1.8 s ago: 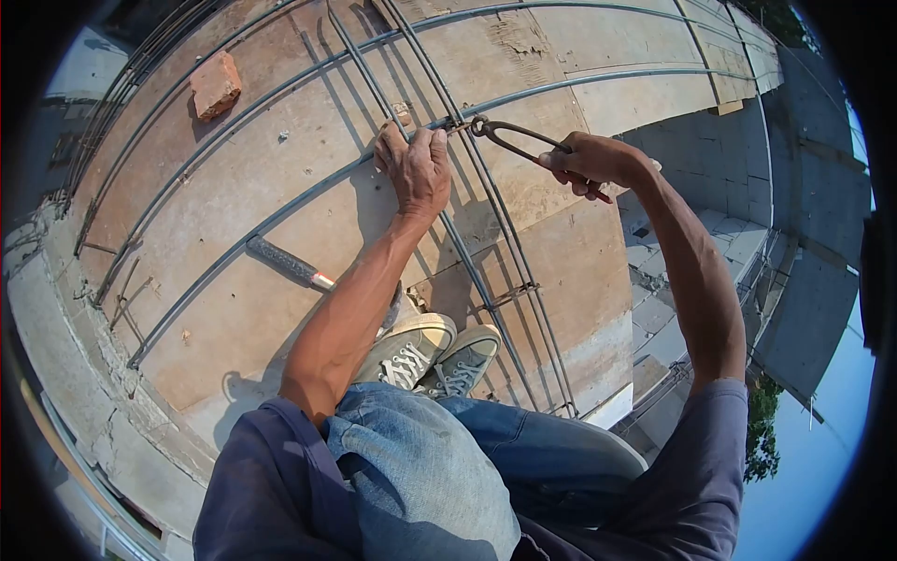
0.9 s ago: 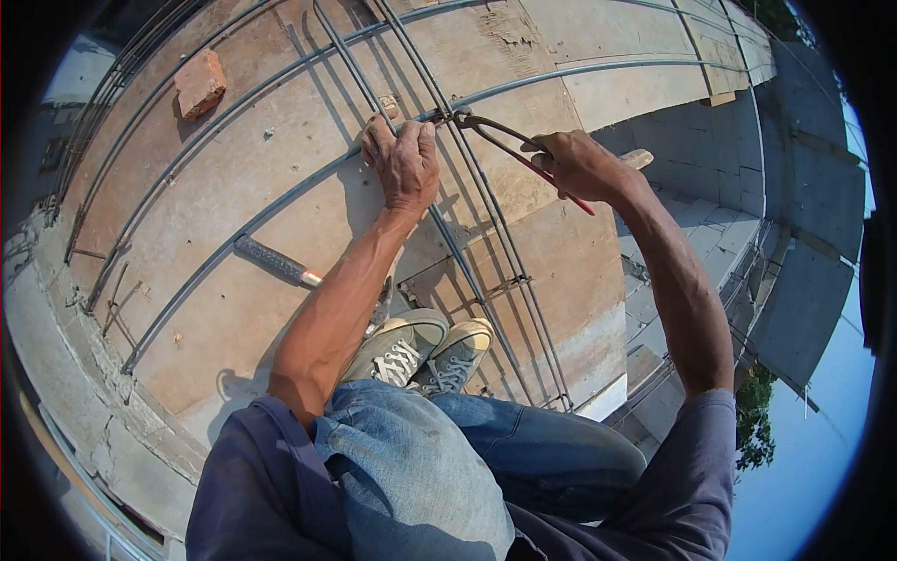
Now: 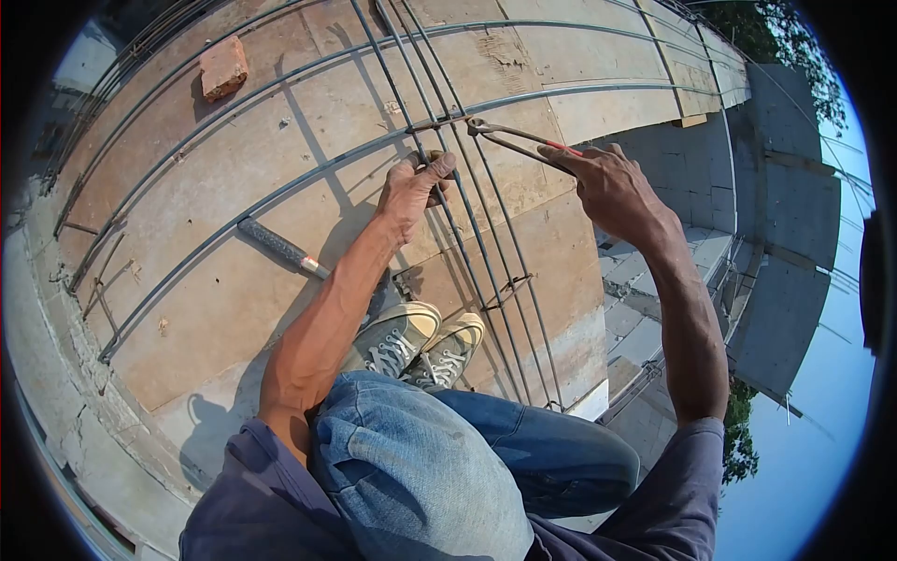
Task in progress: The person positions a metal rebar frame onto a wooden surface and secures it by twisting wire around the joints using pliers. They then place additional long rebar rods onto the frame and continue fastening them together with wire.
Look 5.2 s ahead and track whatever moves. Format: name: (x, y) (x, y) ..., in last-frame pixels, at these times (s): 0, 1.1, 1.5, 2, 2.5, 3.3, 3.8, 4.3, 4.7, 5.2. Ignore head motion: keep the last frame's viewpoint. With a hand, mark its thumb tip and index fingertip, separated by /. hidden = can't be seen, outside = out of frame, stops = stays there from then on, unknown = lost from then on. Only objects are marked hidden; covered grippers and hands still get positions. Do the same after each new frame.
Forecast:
red-handled pincer pliers: (533, 144) (521, 118) (513, 116) (514, 116) (496, 124) (527, 147) (513, 107) (504, 106) (509, 120) (475, 176)
left hand: (451, 158)/(446, 168) (473, 150)/(462, 166) (476, 150)/(465, 165) (476, 150)/(463, 165) (473, 150)/(461, 164) (470, 147)/(464, 163) (466, 148)/(462, 163) (470, 147)/(463, 165) (471, 149)/(463, 170) (454, 147)/(456, 172)
right hand: (587, 179)/(552, 151) (567, 138)/(526, 119) (568, 131)/(526, 114) (560, 124)/(531, 117) (546, 134)/(533, 108) (576, 174)/(551, 152) (563, 120)/(524, 85) (549, 105)/(512, 82) (548, 118)/(545, 118) (499, 208)/(497, 207)

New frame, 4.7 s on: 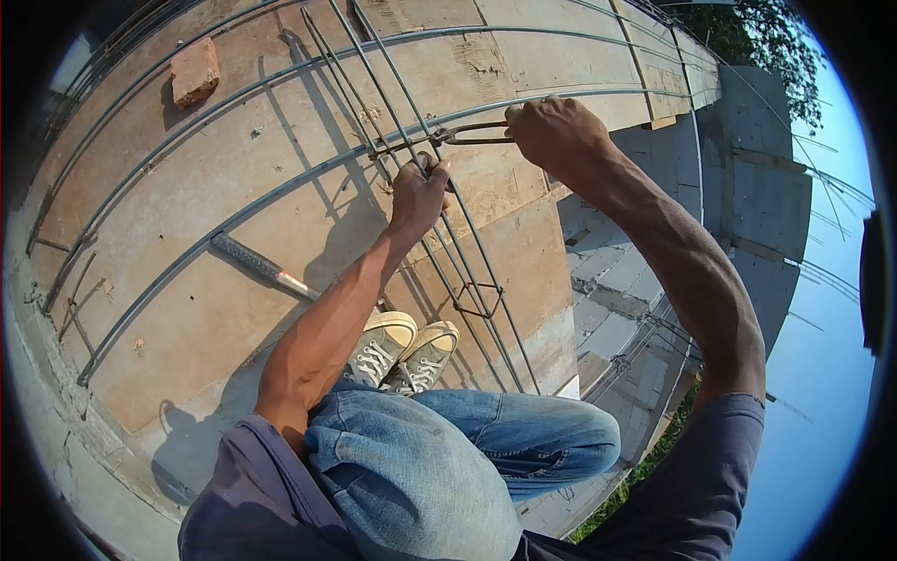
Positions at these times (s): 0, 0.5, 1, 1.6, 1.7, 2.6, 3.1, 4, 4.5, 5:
red-handled pincer pliers: (488, 133) (451, 186) (467, 176) (557, 304) (552, 309) (527, 324) (526, 330) (550, 250) (488, 145) (468, 135)
left hand: (449, 161)/(440, 182) (433, 160)/(433, 184) (439, 165)/(429, 174) (422, 143)/(421, 139) (417, 143)/(418, 139) (427, 136)/(420, 140) (409, 141)/(416, 139) (426, 176)/(428, 167) (448, 167)/(444, 163) (460, 169)/(441, 162)
right hand: (527, 133)/(524, 131) (474, 218)/(472, 217) (486, 218)/(490, 229) (555, 329)/(550, 336) (552, 331)/(548, 333) (523, 341)/(517, 346) (523, 342)/(515, 353) (581, 300)/(564, 269) (552, 171)/(497, 156) (518, 155)/(487, 147)

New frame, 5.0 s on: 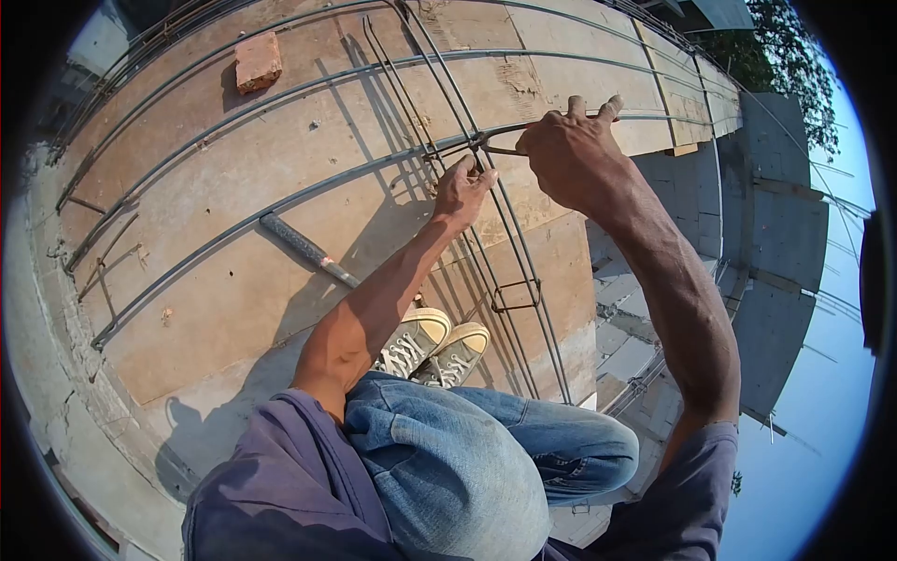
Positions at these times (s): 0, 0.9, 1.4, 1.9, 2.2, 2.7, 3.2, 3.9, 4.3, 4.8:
red-handled pincer pliers: (516, 140) (520, 150) (520, 183) (523, 187) (577, 179) (574, 248) (636, 240) (524, 202) (442, 245) (387, 233)
rebar cage frame with square stirrups: (516, 295) (517, 295) (520, 294) (521, 290) (518, 287) (532, 300) (550, 306) (522, 300) (520, 294) (513, 295)
left hand: (502, 175)/(484, 169) (497, 170)/(478, 178) (494, 187)/(488, 184) (492, 184)/(487, 180) (466, 191)/(456, 178) (487, 194)/(491, 203) (518, 194)/(522, 208) (476, 197)/(481, 207) (414, 160)/(412, 164) (444, 163)/(404, 147)
right hand: (558, 159)/(531, 152) (544, 160)/(547, 150) (547, 208)/(546, 210) (539, 211)/(539, 215) (586, 208)/(582, 209) (582, 272)/(577, 275) (637, 264)/(622, 259) (557, 234)/(532, 211) (439, 285)/(434, 247) (362, 268)/(374, 235)

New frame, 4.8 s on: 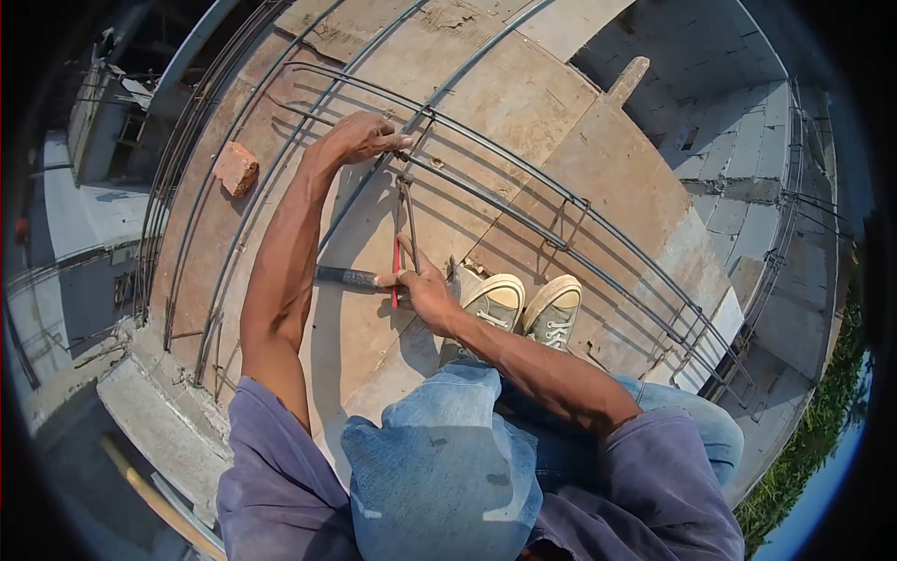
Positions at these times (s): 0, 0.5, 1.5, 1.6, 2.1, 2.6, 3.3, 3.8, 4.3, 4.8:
red-handled pincer pliers: (405, 231) (392, 222) (382, 220) (385, 220) (390, 220) (396, 223) (433, 216) (440, 234) (408, 260) (687, 331)
left hand: (414, 141)/(377, 151) (418, 142)/(394, 148) (419, 145)/(390, 150) (417, 145)/(389, 150) (417, 144)/(392, 150) (415, 145)/(391, 152) (417, 153)/(391, 162) (408, 154)/(385, 169) (395, 119)/(387, 125) (544, 257)/(567, 212)
right hand: (394, 274)/(399, 238) (384, 266)/(387, 225) (383, 250)/(373, 220) (387, 250)/(375, 221) (389, 252)/(383, 226) (393, 252)/(390, 226) (427, 238)/(442, 267) (450, 243)/(437, 276) (437, 282)/(426, 284) (692, 343)/(679, 350)

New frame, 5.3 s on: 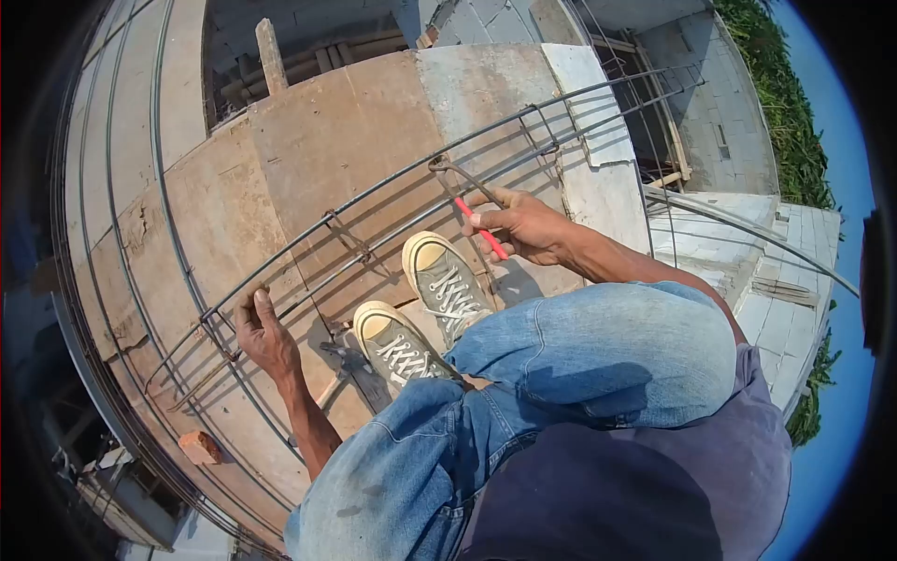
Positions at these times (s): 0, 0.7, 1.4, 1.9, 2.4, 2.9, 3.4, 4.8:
red-handled pincer pliers: (469, 199) (350, 257) (350, 251) (297, 309) (292, 330) (555, 117) (585, 143) (547, 17)
rebar cage frame with square stirrups: (349, 238) (311, 265) (283, 287) (252, 325) (252, 325) (293, 285) (294, 297) (333, 244)
left hand: (261, 291)/(264, 288) (219, 381)/(220, 370) (204, 379)/(207, 369) (221, 399)/(224, 389) (247, 347)/(238, 343) (295, 328)/(267, 257) (301, 340)/(264, 285) (365, 269)/(301, 235)
right hand: (473, 220)/(469, 212) (363, 266)/(363, 270) (342, 263)/(346, 271) (299, 315)/(304, 325) (300, 336)/(304, 337) (524, 143)/(532, 141) (572, 146)/(571, 143) (539, 25)/(536, 26)

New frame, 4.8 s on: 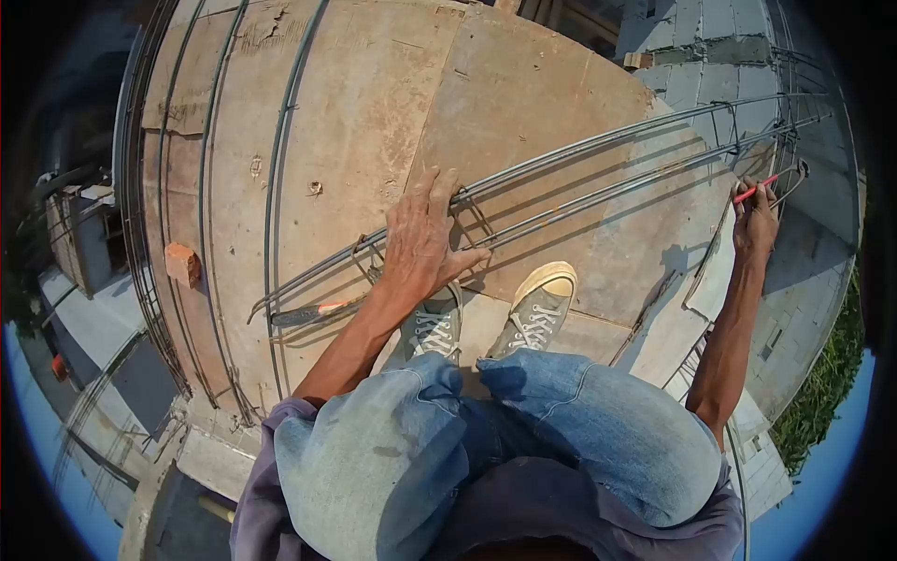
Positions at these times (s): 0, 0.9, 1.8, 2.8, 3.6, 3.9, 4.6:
red-handled pincer pliers: (769, 185) (574, 205) (468, 240) (336, 275) (345, 270) (299, 297) (313, 303)
rebar cage frame with square stirrups: (474, 222) (457, 179) (460, 182) (421, 202) (399, 220) (400, 221) (433, 196)
left hand: (474, 253)/(445, 179) (259, 269)/(252, 254) (273, 259)/(261, 272) (264, 255)/(261, 265) (259, 262)/(249, 252) (256, 263)/(246, 252) (223, 298)/(222, 309)
right hand: (760, 185)/(755, 180) (573, 255)/(560, 234) (488, 269)/(486, 261) (350, 285)/(355, 292) (318, 298)/(326, 307) (301, 320)/(312, 325) (324, 301)/(328, 307)

